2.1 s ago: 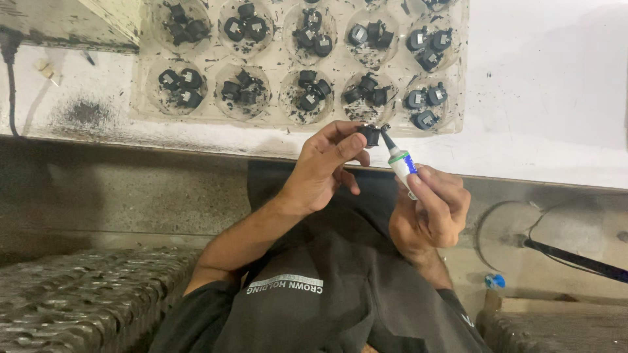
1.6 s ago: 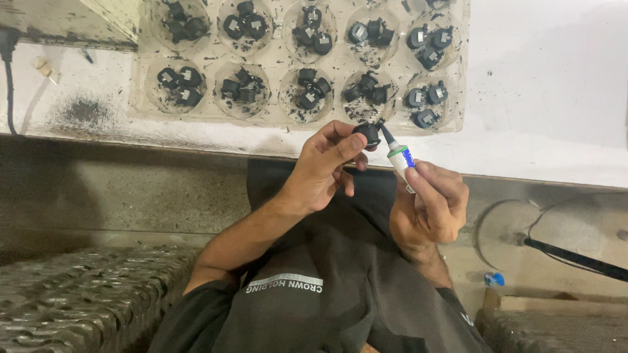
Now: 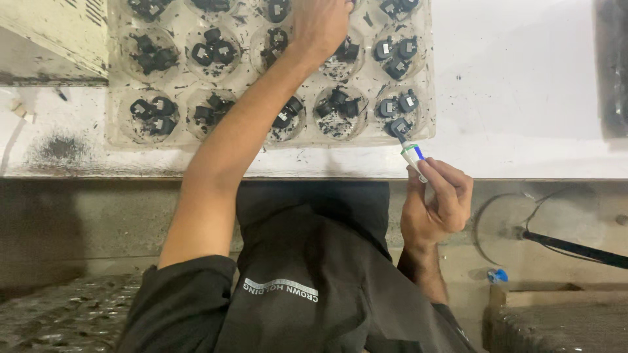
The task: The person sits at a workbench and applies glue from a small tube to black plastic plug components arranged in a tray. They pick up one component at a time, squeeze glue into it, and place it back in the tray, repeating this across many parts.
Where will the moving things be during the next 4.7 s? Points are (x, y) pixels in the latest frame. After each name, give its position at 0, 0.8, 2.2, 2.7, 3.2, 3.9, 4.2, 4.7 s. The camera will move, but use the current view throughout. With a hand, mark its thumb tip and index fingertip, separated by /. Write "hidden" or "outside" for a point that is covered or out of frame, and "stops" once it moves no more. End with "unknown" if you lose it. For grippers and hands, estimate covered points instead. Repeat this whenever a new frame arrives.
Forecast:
white glue tube with black nozzle: (413, 157) (425, 149) (456, 153) (424, 145) (377, 147) (359, 170) stops
black plastic plug component: hidden hidden hidden (358, 63) (361, 183) (321, 131) stops
left hand: (356, 10)/(344, 15) (406, 327)/(443, 322) outside (354, 81)/(362, 57) (356, 198)/(358, 170) (312, 150)/(316, 116) stops
right hand: (414, 170)/(424, 163) (427, 160)/(438, 153) (459, 168)/(475, 159) (424, 158)/(439, 151) (377, 159)/(392, 153) (360, 178)/(373, 179) stops

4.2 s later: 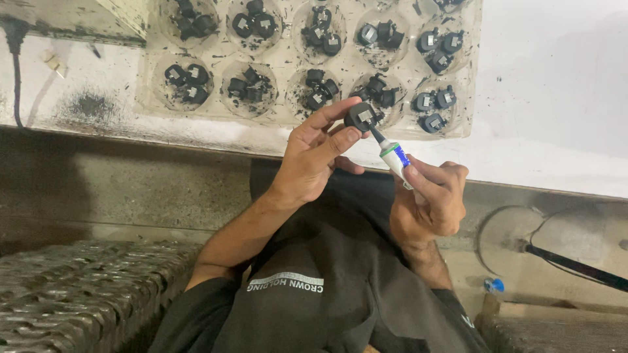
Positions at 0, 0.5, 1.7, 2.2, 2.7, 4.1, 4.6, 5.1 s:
white glue tube with black nozzle: (394, 158) (396, 162) (403, 164) (401, 161) (399, 161) (464, 156) (465, 149) (438, 151)
black plastic plug component: (362, 116) (361, 118) (365, 132) (366, 133) (366, 133) hidden hidden hidden
black plastic plug component: hidden hidden hidden hidden hidden hidden (412, 117) (377, 141)
left hand: (352, 135)/(356, 101) (351, 135)/(357, 102) (352, 137)/(354, 132) stops
right hand: (394, 166)/(411, 168) (394, 169)/(410, 173) (406, 174)/(417, 176) (405, 171)/(414, 173) (402, 169)/(412, 173) (466, 167)/(484, 164) (460, 159)/(482, 152) (434, 160)/(450, 153)

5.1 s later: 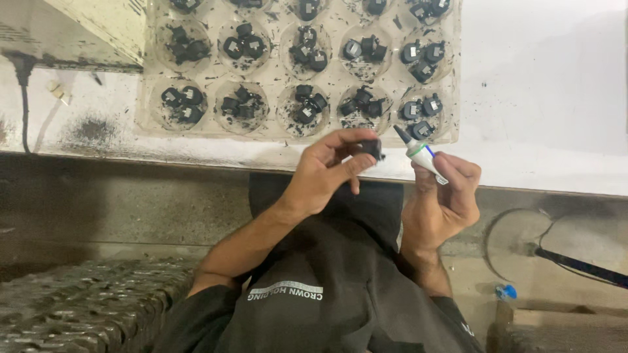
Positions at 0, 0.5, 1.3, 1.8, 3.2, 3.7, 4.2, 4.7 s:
white glue tube with black nozzle: (423, 158) (390, 174) (390, 177) (393, 177) (392, 177) (386, 178) (424, 170) (469, 163)
black plastic plug component: (367, 150) (354, 133) (354, 135) (357, 148) (358, 152) (354, 142) hidden hidden
left hand: (367, 164)/(371, 138) (349, 151)/(353, 118) (349, 151)/(354, 121) (347, 152)/(355, 138) (349, 157)/(356, 150) (340, 142)/(349, 141) unknown
right hand: (420, 167)/(434, 159) (390, 180)/(402, 179) (389, 184)/(399, 183) (392, 186)/(403, 187) (392, 185)/(400, 184) (391, 186)/(396, 184) (420, 178)/(431, 177) (468, 175)/(481, 167)

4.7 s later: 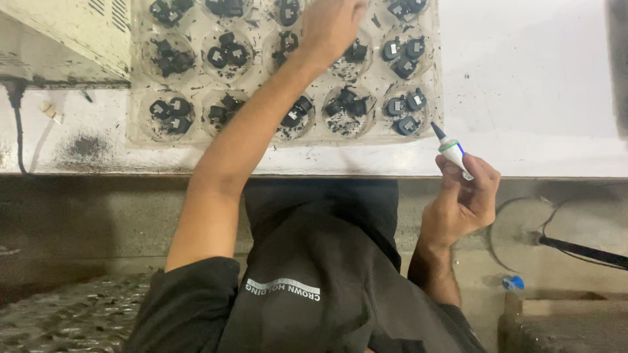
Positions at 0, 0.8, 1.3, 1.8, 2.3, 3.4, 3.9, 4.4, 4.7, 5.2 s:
white glue tube with black nozzle: (453, 154) (440, 160) (399, 155) (373, 170) (374, 170) (380, 173) (378, 170) (377, 174) (374, 175) (398, 161)
black plastic plug component: (357, 52) (407, 165) (335, 136) (332, 132) (335, 135) (342, 149) (343, 150) (342, 151) (339, 147) (352, 64)
left hand: (363, 12)/(364, 7) (398, 176)/(404, 157) (335, 153)/(336, 127) (329, 150)/(332, 117) (329, 152)/(333, 120) (331, 155)/(338, 151) (333, 156)/(338, 153) (332, 158)/(335, 154) (323, 146)/(329, 155) (356, 72)/(353, 60)
right hand: (454, 166)/(466, 157) (440, 171)/(454, 170) (399, 169)/(412, 161) (373, 178)/(384, 175) (374, 178)/(384, 178) (380, 178)/(392, 182) (381, 177)/(388, 180) (378, 181)/(387, 183) (380, 185)/(384, 183) (400, 173)/(408, 167)

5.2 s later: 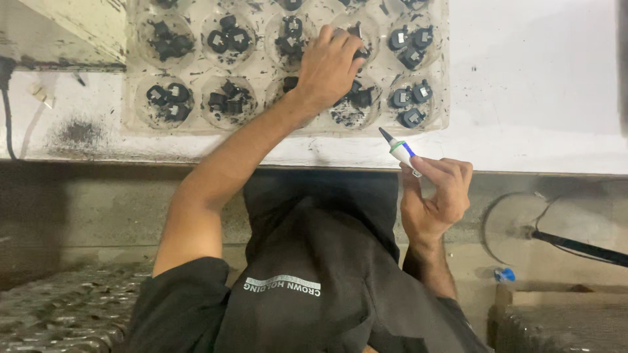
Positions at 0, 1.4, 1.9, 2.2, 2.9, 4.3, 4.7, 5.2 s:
white glue tube with black nozzle: (403, 154) (419, 169) (393, 174) (382, 170) (380, 172) (381, 169) (381, 172) (399, 156)
black plastic plug component: hidden (403, 203) (349, 131) (346, 130) (343, 130) (346, 147) (344, 147) (341, 54)
left hand: (361, 61)/(359, 49) (386, 212)/(401, 191) (338, 145)/(345, 116) (337, 145)/(344, 115) (334, 145)/(341, 116) (337, 147)/(340, 145) (335, 144)/(338, 149) (353, 62)/(345, 48)
right hand: (405, 166)/(415, 160) (413, 176)/(431, 178) (391, 181)/(406, 181) (382, 178)/(391, 175) (380, 179)/(388, 180) (382, 176)/(388, 178) (382, 179)/(389, 177) (398, 166)/(405, 161)

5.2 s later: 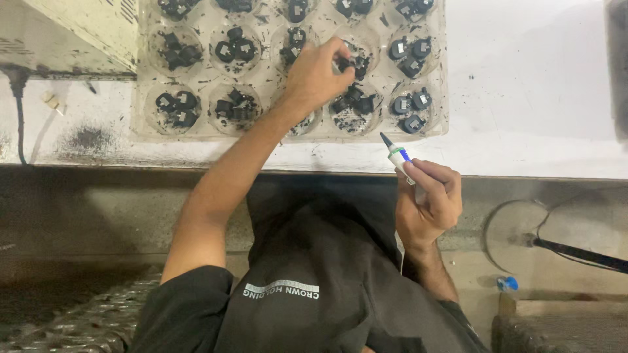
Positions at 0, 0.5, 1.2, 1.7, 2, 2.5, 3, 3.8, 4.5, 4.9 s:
white glue tube with black nozzle: (400, 160) (432, 157) (444, 154) (417, 166) (415, 171) (385, 168) (379, 165) (378, 169) (387, 168) (385, 166)
black plastic plug component: (343, 63) (359, 49) stops
black plastic plug component: hidden hidden hidden (377, 135) (402, 201) (344, 125) (347, 128) (348, 135) (350, 142) (351, 144)
left hand: (354, 71)/(347, 58) (361, 50)/(360, 48) (340, 50)/(350, 40) (372, 140)/(379, 127) (395, 217)/(407, 195) (335, 141)/(339, 111) (339, 145)/(342, 114) (338, 148)/(345, 124) (339, 144)/(342, 147) (340, 146)/(341, 150)
right hand: (400, 170)/(407, 164) (433, 171)/(444, 162) (447, 164)/(460, 157) (420, 179)/(432, 173) (416, 180)/(430, 178) (388, 176)/(400, 173) (381, 173)/(392, 175) (380, 177)/(389, 177) (394, 176)/(398, 176) (393, 177)/(396, 175)

